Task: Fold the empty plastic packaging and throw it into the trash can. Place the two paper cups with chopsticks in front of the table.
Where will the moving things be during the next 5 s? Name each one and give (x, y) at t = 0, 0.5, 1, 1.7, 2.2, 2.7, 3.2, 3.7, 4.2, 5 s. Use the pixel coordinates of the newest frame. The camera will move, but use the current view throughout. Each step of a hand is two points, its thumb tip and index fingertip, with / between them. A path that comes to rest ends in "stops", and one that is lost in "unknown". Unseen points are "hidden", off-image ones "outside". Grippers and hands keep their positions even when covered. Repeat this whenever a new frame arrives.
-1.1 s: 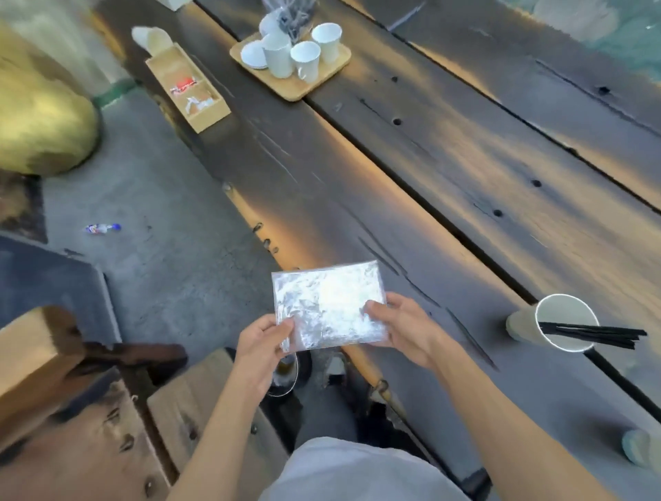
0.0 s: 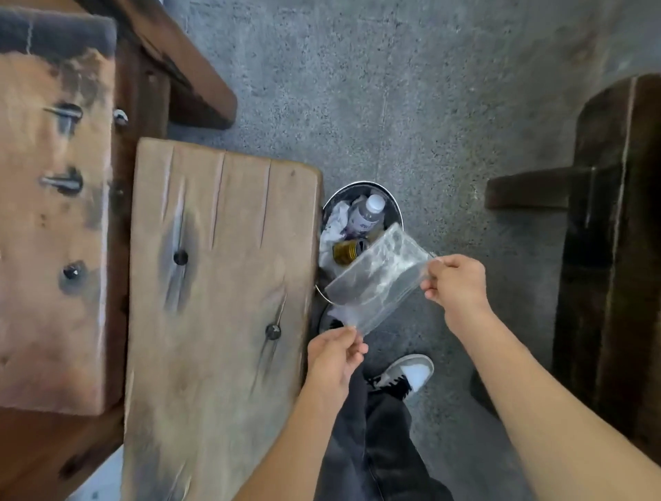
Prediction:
clear plastic packaging: (378, 279) (367, 255) hidden hidden hidden hidden hidden hidden hidden hidden
left hand: (355, 335)/(358, 337) (352, 302)/(358, 319) (428, 221)/(439, 225) unknown
right hand: (435, 266)/(429, 267) (402, 228)/(404, 228) (543, 191)/(533, 180) unknown

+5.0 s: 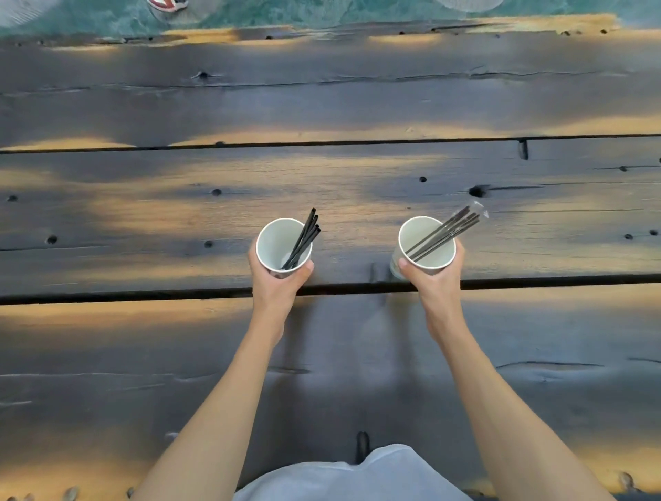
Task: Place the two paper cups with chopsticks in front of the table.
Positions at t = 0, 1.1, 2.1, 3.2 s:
paper cup with black chopsticks: (284, 248) (286, 97) (290, 93) (290, 93)
paper cup with wrapped metal chopsticks: (424, 248) (393, 90) (384, 98) (384, 98)
left hand: (313, 266)/(275, 237) (306, 107)/(276, 87) (300, 105)/(254, 78) unknown
right hand: (399, 263)/(436, 236) (374, 95)/(405, 83) (372, 106)/(410, 86) unknown

